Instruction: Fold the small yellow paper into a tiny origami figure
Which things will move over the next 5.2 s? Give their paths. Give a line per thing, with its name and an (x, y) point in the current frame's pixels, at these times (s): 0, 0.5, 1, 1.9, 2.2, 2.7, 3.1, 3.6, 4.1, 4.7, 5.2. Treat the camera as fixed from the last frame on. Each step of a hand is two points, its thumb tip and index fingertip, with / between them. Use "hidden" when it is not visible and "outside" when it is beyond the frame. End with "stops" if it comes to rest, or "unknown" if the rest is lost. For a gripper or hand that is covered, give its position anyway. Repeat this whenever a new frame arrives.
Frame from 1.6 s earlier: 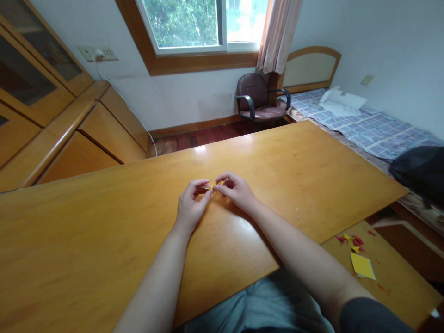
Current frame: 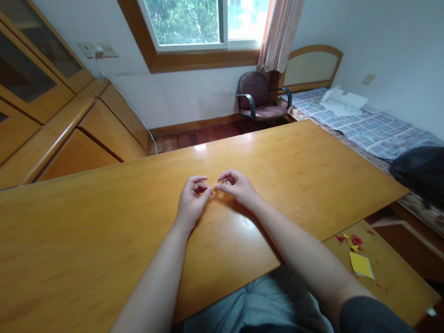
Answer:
left hand: (214, 189)/(206, 180) (210, 186)/(204, 177) (213, 188)/(210, 186) (213, 186)/(208, 184) (213, 187)/(213, 186) (211, 188)/(212, 187) (210, 190)/(213, 188) (212, 189)/(212, 187) (213, 187)/(209, 182) stops

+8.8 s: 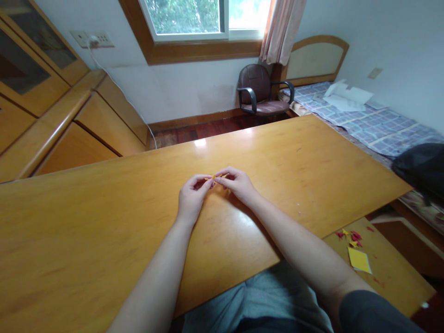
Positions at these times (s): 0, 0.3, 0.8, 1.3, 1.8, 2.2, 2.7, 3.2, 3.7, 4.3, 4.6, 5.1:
left hand: (213, 181)/(211, 179) (213, 181)/(211, 179) (214, 181)/(212, 179) (214, 181)/(212, 179) (214, 181)/(210, 177) (213, 180)/(209, 176) (213, 181)/(209, 177) (213, 181)/(209, 177) (213, 180)/(208, 178) (213, 180)/(207, 176) (212, 180)/(203, 173) (212, 181)/(202, 174)

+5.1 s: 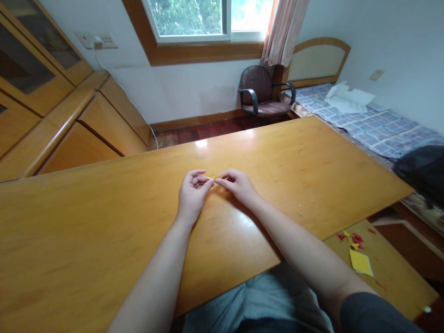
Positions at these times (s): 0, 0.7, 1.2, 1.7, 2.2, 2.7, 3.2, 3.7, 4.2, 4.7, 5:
small yellow origami paper: (214, 178) (212, 180) (214, 182) (213, 179) (214, 177) (214, 178) (214, 181) (213, 184) (213, 185) stops
left hand: (214, 181)/(204, 174) (213, 181)/(200, 179) (215, 183)/(201, 182) (212, 180)/(200, 180) (214, 182)/(211, 180) (212, 183)/(211, 185) (214, 185)/(212, 187) (213, 188)/(206, 190) (214, 190)/(205, 193) stops
right hand: (215, 181)/(217, 181) (216, 182)/(217, 183) (216, 184)/(218, 184) (216, 181)/(217, 184) (217, 179)/(217, 181) (217, 181)/(217, 181) (218, 183)/(220, 184) (216, 186)/(218, 186) (214, 188)/(219, 186) (214, 193)/(218, 191) (214, 192)/(219, 190)

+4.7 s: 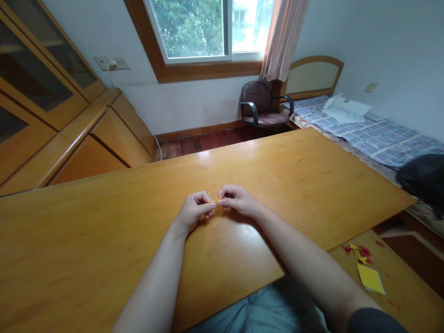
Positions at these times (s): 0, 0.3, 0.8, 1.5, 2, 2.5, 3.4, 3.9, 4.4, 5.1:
small yellow origami paper: (216, 201) (216, 199) (216, 190) stops
left hand: (217, 206)/(208, 207) (216, 204)/(209, 205) (213, 193)/(213, 193) stops
right hand: (217, 204)/(221, 202) (217, 202)/(221, 200) (220, 193)/(223, 193) stops

